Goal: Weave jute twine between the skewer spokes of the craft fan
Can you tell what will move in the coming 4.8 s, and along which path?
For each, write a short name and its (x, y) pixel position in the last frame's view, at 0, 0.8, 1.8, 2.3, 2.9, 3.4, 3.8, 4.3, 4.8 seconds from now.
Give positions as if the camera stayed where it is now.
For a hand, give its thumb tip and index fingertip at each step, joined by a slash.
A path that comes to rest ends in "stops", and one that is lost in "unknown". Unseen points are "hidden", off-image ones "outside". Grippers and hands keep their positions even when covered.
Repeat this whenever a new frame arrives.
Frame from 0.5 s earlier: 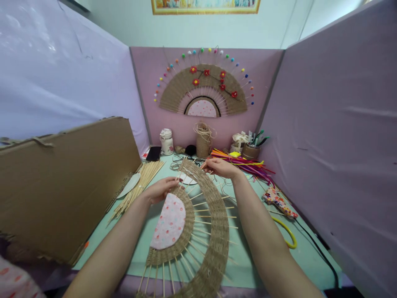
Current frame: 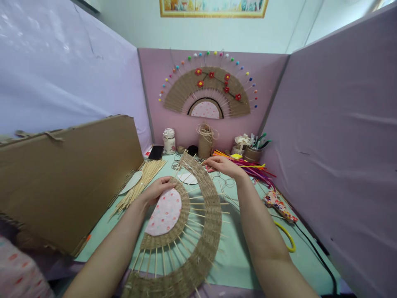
half-woven jute fan with bare skewer tips: (184, 214) (182, 207) (181, 205) (181, 205) (180, 204) (179, 200) (177, 196) (177, 194) (176, 192)
strand of jute twine: (203, 163) (204, 160) (204, 160) (201, 157) (203, 156) (204, 157) (205, 155) (203, 159) (206, 156)
left hand: (178, 185)/(177, 185) (173, 176)/(173, 175) (170, 175)/(171, 172) (170, 175)/(170, 172) (168, 174)/(167, 170) (165, 172)/(164, 171) (162, 171)/(161, 172) (161, 170)/(160, 171) (159, 169)/(159, 171)
right hand: (206, 161)/(202, 166) (206, 160)/(203, 162) (208, 154)/(202, 162) (209, 153)/(200, 158) (210, 152)/(201, 158) (207, 154)/(204, 159) (209, 152)/(205, 157) (209, 152)/(201, 161) (208, 153)/(204, 159)

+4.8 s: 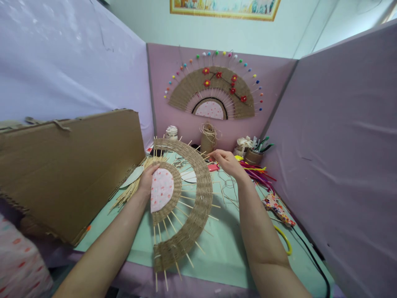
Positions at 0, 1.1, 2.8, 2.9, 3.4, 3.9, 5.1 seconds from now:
half-woven jute fan with bare skewer tips: (177, 189) (179, 186) hidden (179, 179) (182, 181) (185, 180) (190, 171)
strand of jute twine: (209, 155) (211, 154) (211, 153) (211, 153) (213, 155) (211, 160) (228, 151)
right hand: (212, 152)/(207, 158) (212, 151)/(207, 159) (212, 152)/(211, 156) (212, 152)/(212, 158) (212, 154)/(213, 162) (210, 160)/(213, 165) (229, 148)/(223, 155)

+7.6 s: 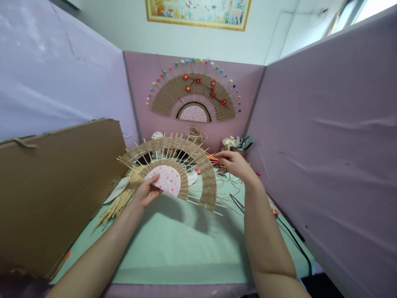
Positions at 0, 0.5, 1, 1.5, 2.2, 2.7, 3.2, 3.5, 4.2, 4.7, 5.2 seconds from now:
half-woven jute fan with bare skewer tips: (173, 165) (186, 167) (183, 168) (182, 167) (177, 165) (177, 164) (171, 163) (171, 162) (172, 161) (174, 160) (178, 161)
strand of jute twine: (215, 156) (233, 171) (230, 175) (224, 178) (224, 178) (223, 179) (220, 182) (219, 181) (221, 181) (224, 185) (230, 187)
left hand: (160, 176)/(161, 169) (176, 178)/(177, 171) (171, 179)/(172, 173) (170, 178)/(171, 171) (166, 176)/(166, 169) (165, 176)/(165, 168) (162, 175)/(162, 168) (162, 174)/(161, 168) (161, 174)/(161, 167) (162, 172)/(169, 168) (174, 181)/(177, 174)
right hand: (219, 160)/(212, 158) (235, 172)/(232, 170) (231, 174)/(227, 174) (225, 177)/(223, 180) (226, 178)/(223, 178) (229, 176)/(220, 179) (221, 182)/(219, 184) (222, 183)/(217, 183) (223, 183)/(220, 180) (222, 185)/(222, 182) (230, 181)/(230, 180)

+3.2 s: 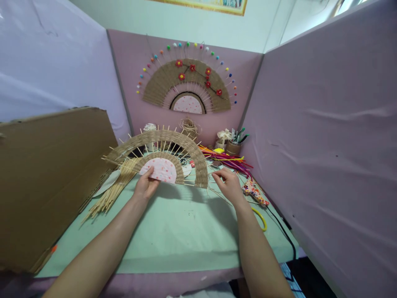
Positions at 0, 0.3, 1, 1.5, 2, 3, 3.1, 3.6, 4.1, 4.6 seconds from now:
half-woven jute fan with bare skewer tips: (164, 156) (163, 155) (164, 154) (166, 153) (170, 153) stops
strand of jute twine: (212, 175) (212, 174) (214, 173) (216, 178) (223, 179) (222, 173) (222, 173) (222, 172) (227, 169) (226, 171)
left hand: (154, 167)/(154, 161) (153, 167)/(153, 160) (153, 167)/(153, 160) (153, 165)/(161, 161) (166, 174)/(169, 167) (167, 174)/(170, 167) (167, 174)/(170, 166) (166, 172)/(168, 165) stops
right hand: (214, 174)/(212, 177) (214, 175)/(210, 176) (215, 176)/(213, 172) (215, 177)/(214, 174) (222, 174)/(223, 172) (226, 168)/(223, 168) (227, 168)/(223, 168) (227, 168)/(222, 170) (230, 167)/(227, 167) (228, 169)/(226, 167)

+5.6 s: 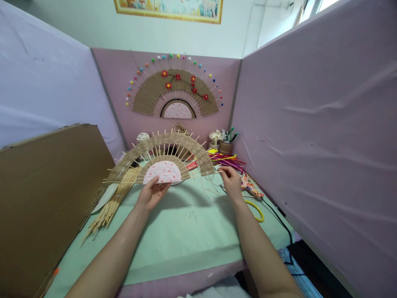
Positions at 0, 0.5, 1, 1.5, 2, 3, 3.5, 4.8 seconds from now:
half-woven jute fan with bare skewer tips: (163, 158) (162, 161) (158, 163) (163, 165) (166, 165) (166, 163) (165, 160) (167, 167)
strand of jute twine: (218, 171) (214, 176) (210, 187) (209, 193) (212, 189) (208, 177) (213, 175) (212, 182)
left hand: (160, 177)/(161, 173) (157, 178)/(157, 174) (150, 180)/(151, 176) (152, 183)/(153, 178) (156, 180)/(158, 175) (157, 177)/(160, 171) (156, 178)/(158, 171) (154, 183)/(158, 176)
right hand: (220, 169)/(218, 170) (214, 174)/(217, 177) (209, 186)/(212, 189) (213, 199)/(212, 198) (206, 184)/(204, 183) (209, 178)/(208, 165) (214, 173)/(214, 170) (211, 182)/(214, 181)

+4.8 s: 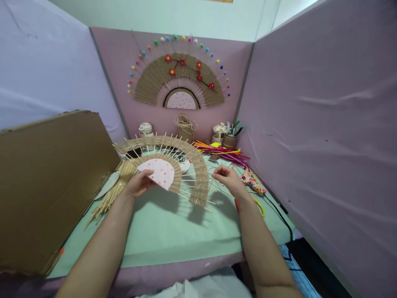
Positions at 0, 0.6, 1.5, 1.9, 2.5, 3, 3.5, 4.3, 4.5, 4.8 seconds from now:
half-woven jute fan with bare skewer tips: (167, 158) (169, 159) (168, 159) (168, 161) (172, 167) (172, 169) (173, 174) (174, 180) stops
left hand: (154, 173)/(158, 166) (155, 173)/(157, 168) (154, 173)/(157, 167) (153, 174)/(156, 170) (152, 177)/(159, 170) (152, 178)/(158, 172) (152, 180)/(158, 173) (152, 183)/(159, 176) stops
right hand: (212, 175)/(216, 174) (217, 176)/(219, 171) (214, 168)/(214, 170) (215, 168)/(215, 170) (211, 171)/(211, 174) (217, 167)/(216, 169) stops

